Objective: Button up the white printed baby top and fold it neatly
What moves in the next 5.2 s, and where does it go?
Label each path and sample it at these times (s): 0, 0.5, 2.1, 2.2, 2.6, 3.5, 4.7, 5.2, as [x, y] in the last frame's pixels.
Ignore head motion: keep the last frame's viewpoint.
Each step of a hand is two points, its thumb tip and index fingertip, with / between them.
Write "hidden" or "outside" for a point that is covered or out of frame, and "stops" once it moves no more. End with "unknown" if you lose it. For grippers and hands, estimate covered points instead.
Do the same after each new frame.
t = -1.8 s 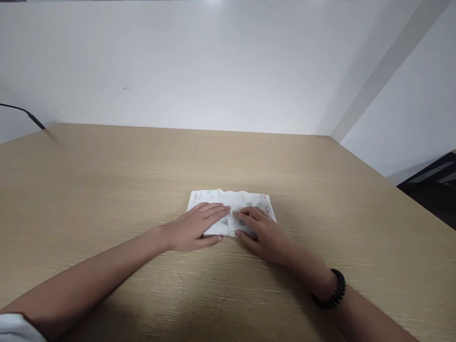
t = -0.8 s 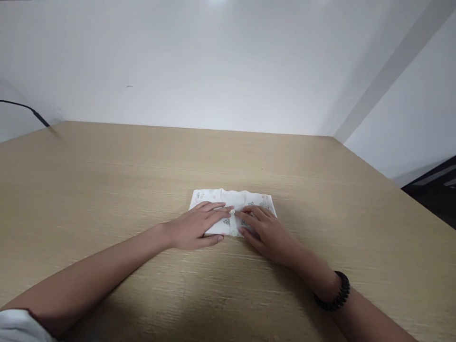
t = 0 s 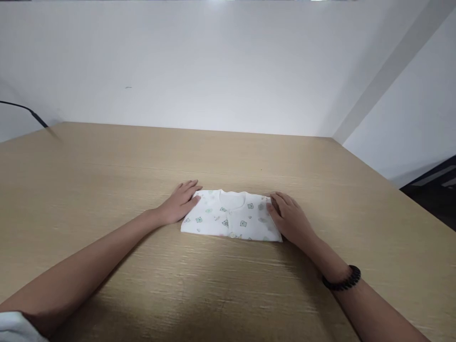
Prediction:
white printed baby top: [232, 216] [231, 220] [234, 223] [232, 223] [232, 223] outside [224, 337] [224, 328]
right hand: [268, 204]/[268, 198] [270, 211]/[275, 217] [270, 205]/[274, 209] [265, 206]/[268, 195] [232, 244]/[227, 216] outside [230, 292]/[228, 288] [229, 286]/[233, 289]

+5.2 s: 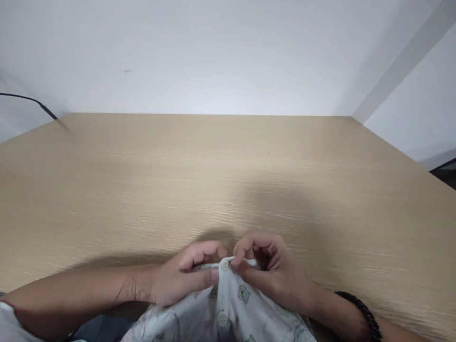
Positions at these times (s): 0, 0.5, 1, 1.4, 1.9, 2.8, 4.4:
white printed baby top: [224, 309] [226, 308] [224, 306] [225, 306] [226, 303] [225, 302] [231, 284]
left hand: [227, 277]/[223, 278] [233, 272]/[222, 277] [226, 287]/[225, 278] [227, 287]/[228, 279] [234, 283]/[226, 280] [233, 298]/[224, 280] unknown
right hand: [232, 269]/[236, 271] [245, 259]/[245, 265] [233, 282]/[230, 257] [238, 291]/[236, 281] [231, 292]/[234, 277] [227, 286]/[237, 277] [239, 274]/[244, 274]

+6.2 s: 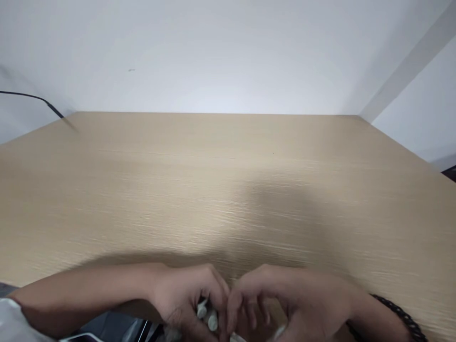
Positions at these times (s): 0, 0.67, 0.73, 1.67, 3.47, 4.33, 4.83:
white printed baby top: [209, 319] [226, 272] [231, 268] [241, 301] [288, 248] [244, 202] [245, 212]
left hand: outside [211, 203]/[205, 210] [213, 206]/[205, 213] [205, 307]/[230, 264] [159, 197]/[156, 196] [206, 225]/[214, 190] [202, 308]/[238, 242]
right hand: outside/[232, 322] [248, 242]/[256, 246] [254, 232]/[260, 236] unknown

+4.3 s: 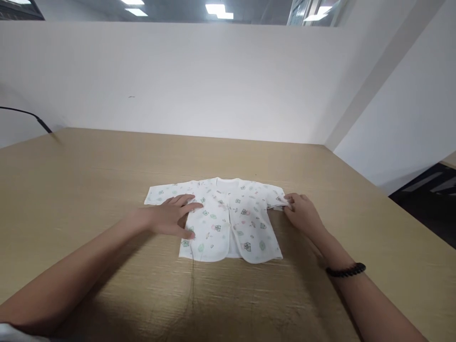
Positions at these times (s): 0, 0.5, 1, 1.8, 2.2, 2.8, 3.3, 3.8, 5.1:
left hand: [193, 239]/[202, 207] [186, 318]/[222, 253] [213, 286]/[236, 292] [227, 197]/[225, 200] [225, 200]/[229, 201] [226, 203]/[225, 206] [226, 205]/[226, 205] [228, 201]/[224, 206] [227, 199]/[228, 201]
right hand: [288, 207]/[283, 199] [292, 216]/[282, 212] [254, 229]/[248, 209] [236, 198]/[231, 200] [232, 200]/[230, 202] [230, 202]/[230, 207] [232, 203]/[228, 205] [233, 203]/[228, 205] [234, 199]/[233, 204]

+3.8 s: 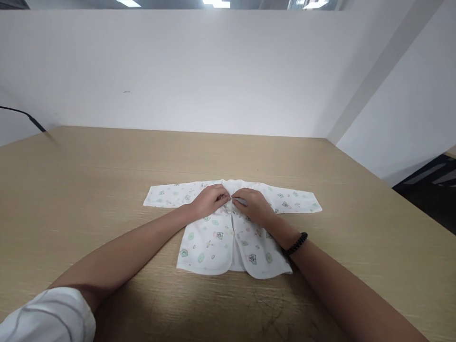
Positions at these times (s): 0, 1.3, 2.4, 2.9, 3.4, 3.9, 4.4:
left hand: [230, 199]/[226, 204] [229, 197]/[230, 199] [225, 206]/[232, 205] [226, 217]/[227, 217] [229, 213]/[227, 214] stops
right hand: [235, 201]/[230, 203] [237, 197]/[235, 202] [231, 214]/[239, 211] [234, 219]/[236, 219] [236, 214]/[235, 215] stops

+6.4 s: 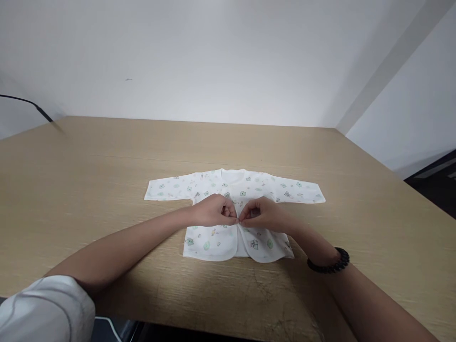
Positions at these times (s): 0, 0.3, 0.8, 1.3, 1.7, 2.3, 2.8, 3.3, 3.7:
left hand: [238, 223]/[232, 224] [237, 224]/[232, 224] [238, 224]/[234, 224] [237, 224]/[233, 225] [239, 224]/[235, 224] [234, 221]/[229, 222] [235, 219]/[242, 195] [209, 185]/[205, 166] [187, 183]/[182, 184]
right hand: [245, 226]/[241, 225] [245, 225]/[242, 224] [246, 223]/[242, 224] [244, 224]/[241, 226] [245, 224]/[244, 227] [244, 222]/[244, 225] [235, 220]/[231, 204] [265, 189]/[258, 178] [288, 188]/[290, 189]

